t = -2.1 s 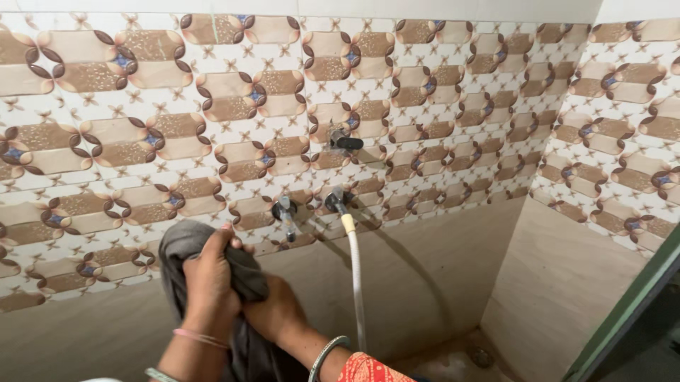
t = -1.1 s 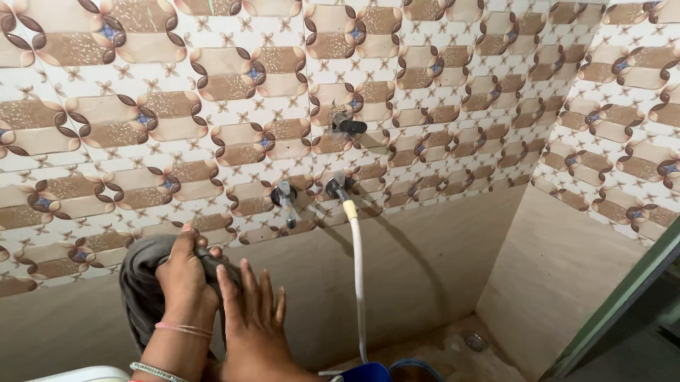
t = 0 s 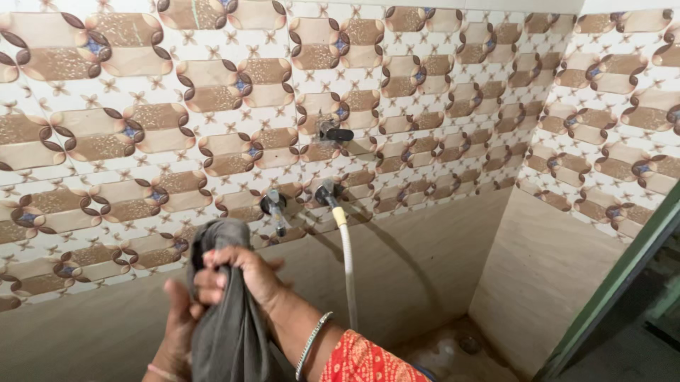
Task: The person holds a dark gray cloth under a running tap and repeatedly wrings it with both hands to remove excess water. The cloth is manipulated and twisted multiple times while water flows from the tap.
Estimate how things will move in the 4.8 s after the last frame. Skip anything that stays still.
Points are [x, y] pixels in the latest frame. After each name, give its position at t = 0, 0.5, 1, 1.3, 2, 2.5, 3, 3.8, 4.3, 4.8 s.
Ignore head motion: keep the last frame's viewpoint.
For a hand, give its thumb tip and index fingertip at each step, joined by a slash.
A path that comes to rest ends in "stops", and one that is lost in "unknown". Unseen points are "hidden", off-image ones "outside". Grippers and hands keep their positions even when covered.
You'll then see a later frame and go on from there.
dark gray cloth: [228, 313] [234, 301] [226, 295] [205, 296] [210, 295] [218, 304] [191, 293] [232, 292] [236, 296] [256, 269]
left hand: [196, 274]/[243, 276] [252, 327]/[262, 312] [244, 300]/[235, 291] [232, 274]/[228, 282] [224, 251]/[233, 256] [225, 250]/[225, 261] [174, 225]/[185, 237] [200, 236]/[231, 242] [224, 302]/[257, 293] [247, 308]/[217, 293]
right hand: [214, 254]/[210, 260] [192, 263]/[204, 274] [189, 258]/[235, 226] [224, 307]/[233, 259] [221, 307]/[233, 294] [207, 335]/[212, 317] [213, 284]/[241, 243] [220, 318]/[235, 327] [198, 259]/[201, 267] [210, 257]/[226, 263]

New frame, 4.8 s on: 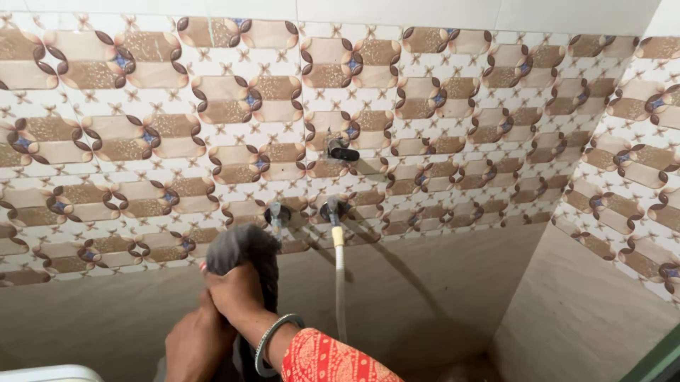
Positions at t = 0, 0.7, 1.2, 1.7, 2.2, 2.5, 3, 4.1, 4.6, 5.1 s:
dark gray cloth: [246, 281] [222, 318] [229, 288] [236, 306] [227, 313] [231, 303] [255, 283] [216, 308] [229, 320] [165, 310]
left hand: [233, 318]/[208, 298] [216, 265]/[216, 264] [222, 253]/[234, 253] [229, 274]/[240, 276] [173, 275]/[237, 277] [203, 310]/[238, 317] [245, 326]/[219, 312] [219, 276]/[223, 274] [225, 284]/[227, 296] [178, 260]/[187, 276]
right hand: [200, 265]/[217, 272] [216, 295]/[224, 260] [236, 308]/[253, 286] [221, 333]/[211, 340] [210, 272]/[196, 275] [207, 261]/[203, 266] [205, 274]/[216, 291] [231, 331]/[254, 284] [230, 342]/[219, 349] [212, 350]/[203, 309]

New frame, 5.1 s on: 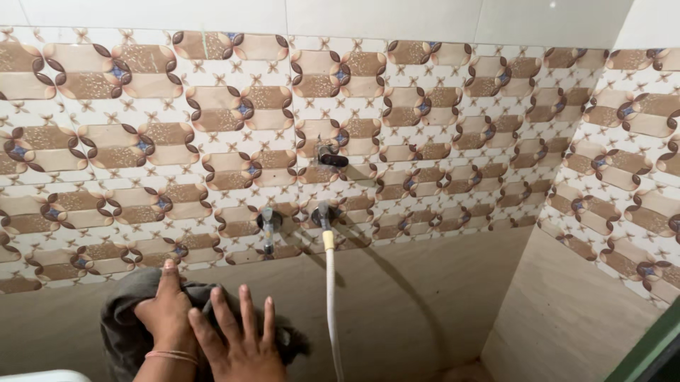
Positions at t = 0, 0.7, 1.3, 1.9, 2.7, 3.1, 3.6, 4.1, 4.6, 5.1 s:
dark gray cloth: [159, 313] [218, 315] [135, 314] [192, 330] [186, 327] [205, 328] [228, 310] [223, 322] [227, 287] [185, 266]
left hand: [172, 264]/[181, 279] [168, 253]/[194, 261] [169, 258]/[176, 272] [181, 278]/[192, 273] [167, 275]/[180, 276] [219, 301]/[237, 285] outside/[257, 353] [210, 251]/[234, 254] [247, 293]/[259, 280] [159, 285]/[145, 258]
right hand: [205, 349]/[197, 307] [220, 325]/[201, 326] [188, 354]/[177, 278] [192, 344]/[182, 352] [190, 351]/[205, 298] [237, 343]/[270, 309] [221, 263]/[218, 247] [244, 335]/[209, 329] [237, 296]/[260, 214] [263, 264]/[269, 240]

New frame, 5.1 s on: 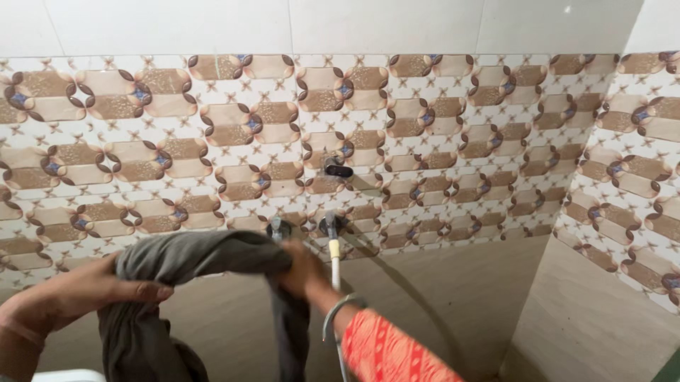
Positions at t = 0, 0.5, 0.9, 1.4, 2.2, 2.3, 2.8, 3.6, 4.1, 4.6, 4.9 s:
dark gray cloth: [197, 271] [227, 310] [221, 306] [225, 305] [190, 291] [183, 283] [180, 315] [125, 220] [139, 265] [172, 286] [176, 298]
left hand: [172, 287]/[161, 262] [233, 280]/[235, 224] [213, 233]/[202, 204] [221, 265]/[187, 192] [152, 238]/[138, 204] [143, 250]/[101, 183] [167, 218]/[163, 183] [64, 79]/outside [125, 173]/[72, 139] [154, 198]/[122, 173] [152, 200]/[128, 162]
right hand: [271, 270]/[276, 247] [233, 240]/[226, 218] [255, 330]/[252, 284] [236, 216]/[239, 187] [255, 272]/[264, 243] [263, 222]/[281, 193] [199, 243]/[181, 185] [116, 5]/outside [142, 139]/[134, 109] [175, 185]/[178, 153] [153, 260]/[181, 169]

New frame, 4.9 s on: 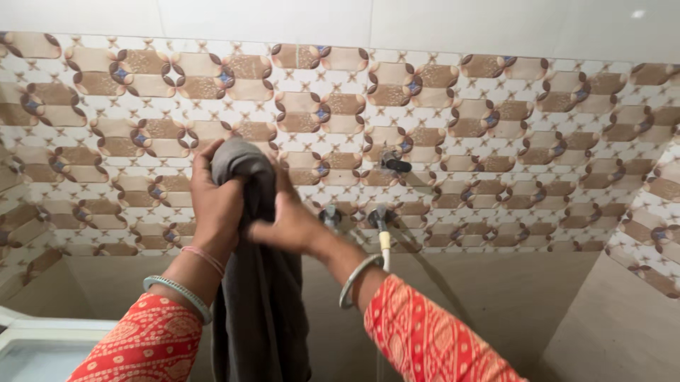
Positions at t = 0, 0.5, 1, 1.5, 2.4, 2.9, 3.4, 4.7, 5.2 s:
dark gray cloth: [258, 265] [280, 254] [294, 271] [301, 294] [304, 289] [290, 285] [286, 274] [266, 242] [253, 235]
left hand: [242, 174]/[225, 138] [295, 225]/[257, 190] [323, 255]/[272, 215] [326, 250]/[268, 231] [315, 252]/[290, 230] [298, 237]/[299, 210] [280, 223]/[246, 204] [213, 265]/[277, 268] [286, 302]/[294, 281]
right hand: [243, 228]/[272, 148] [309, 218]/[278, 207] [280, 272]/[303, 240] [292, 283]/[304, 244] [286, 306]/[285, 284] [276, 307]/[265, 281] [271, 294]/[301, 265] [243, 251]/[237, 253] [238, 250]/[250, 224]

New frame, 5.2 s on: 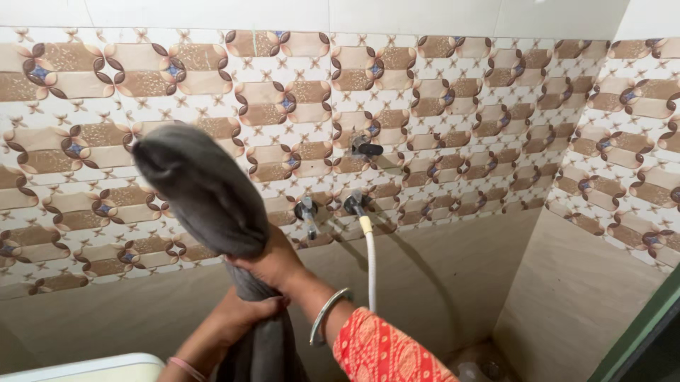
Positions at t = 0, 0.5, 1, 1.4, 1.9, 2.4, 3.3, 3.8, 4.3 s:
dark gray cloth: [234, 239] [233, 243] [241, 239] [254, 258] [270, 287] [263, 278] [274, 267] [265, 269] [232, 288]
left hand: [280, 301]/[282, 279] [288, 297]/[281, 286] [284, 256]/[284, 246] [277, 250]/[288, 256] [279, 262]/[303, 261] [259, 235]/[293, 246] [294, 308]/[293, 291] [274, 303]/[253, 278] [271, 279]/[264, 275]
right hand: [222, 257]/[229, 228] [234, 268]/[274, 217] [244, 324]/[298, 272] [259, 318]/[276, 288] [256, 348]/[246, 324] [254, 325]/[242, 317] [248, 250]/[256, 235] [231, 251]/[245, 222] [253, 357]/[284, 282]

